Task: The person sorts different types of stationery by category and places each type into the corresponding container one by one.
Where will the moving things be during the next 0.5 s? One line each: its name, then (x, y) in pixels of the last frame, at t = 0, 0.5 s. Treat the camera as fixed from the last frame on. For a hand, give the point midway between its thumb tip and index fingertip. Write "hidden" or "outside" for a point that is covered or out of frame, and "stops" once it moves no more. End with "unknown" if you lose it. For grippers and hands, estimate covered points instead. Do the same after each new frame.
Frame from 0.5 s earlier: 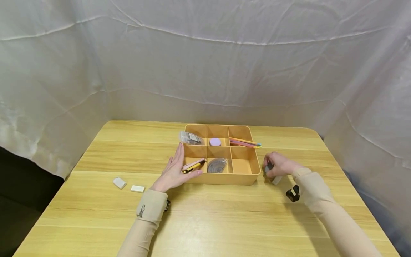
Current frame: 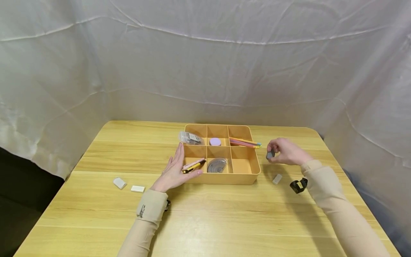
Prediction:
dark gray eraser: (270, 155) (265, 148)

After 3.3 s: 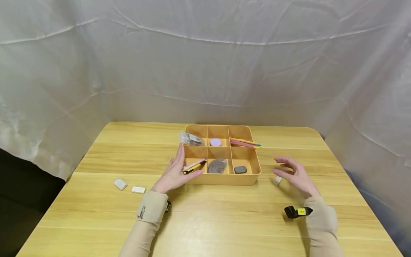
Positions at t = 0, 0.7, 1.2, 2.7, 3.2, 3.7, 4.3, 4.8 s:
small off-white eraser: (277, 180) (277, 180) (279, 179) (280, 176) (281, 172) (283, 170) (280, 164) (259, 161)
right hand: (276, 164) (275, 175) (274, 177) (278, 172) (284, 168) (287, 167) (283, 160) (260, 160)

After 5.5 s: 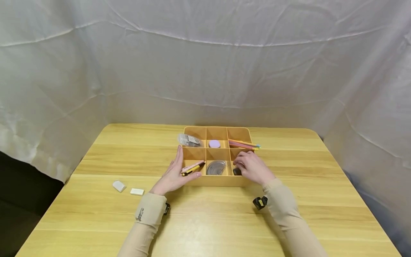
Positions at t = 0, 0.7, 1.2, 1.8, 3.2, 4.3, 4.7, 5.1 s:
left hand: (191, 159) (191, 159) (191, 159) (191, 158) (167, 170) (178, 176) (176, 172) (175, 166)
right hand: (236, 165) (235, 162) (259, 157) (255, 154) stops

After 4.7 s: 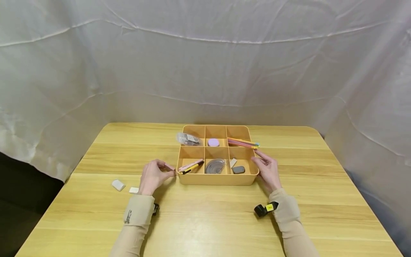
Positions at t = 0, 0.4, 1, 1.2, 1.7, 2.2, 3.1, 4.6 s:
pink eraser: (171, 169) (169, 163) (166, 155) (166, 153) (175, 149) (203, 151) (238, 159) (237, 167)
left hand: (174, 171) (173, 166) (171, 158) (171, 155) (180, 154) (205, 152) (240, 162) (238, 157)

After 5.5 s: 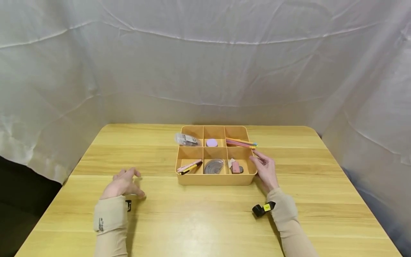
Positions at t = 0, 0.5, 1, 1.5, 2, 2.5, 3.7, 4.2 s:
white rectangular eraser: hidden (139, 191) (140, 191) (145, 182) (151, 179) (150, 178) (151, 176) (159, 158)
left hand: (143, 188) (143, 191) (141, 191) (148, 184) (156, 180) (156, 181) (154, 178) (161, 160)

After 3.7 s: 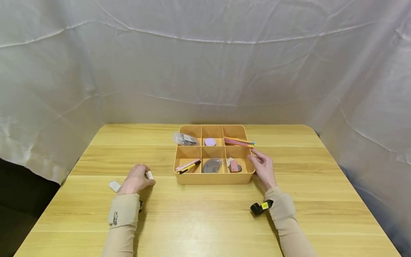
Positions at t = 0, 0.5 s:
white rectangular eraser: (150, 176) (158, 157)
left hand: (153, 178) (160, 159)

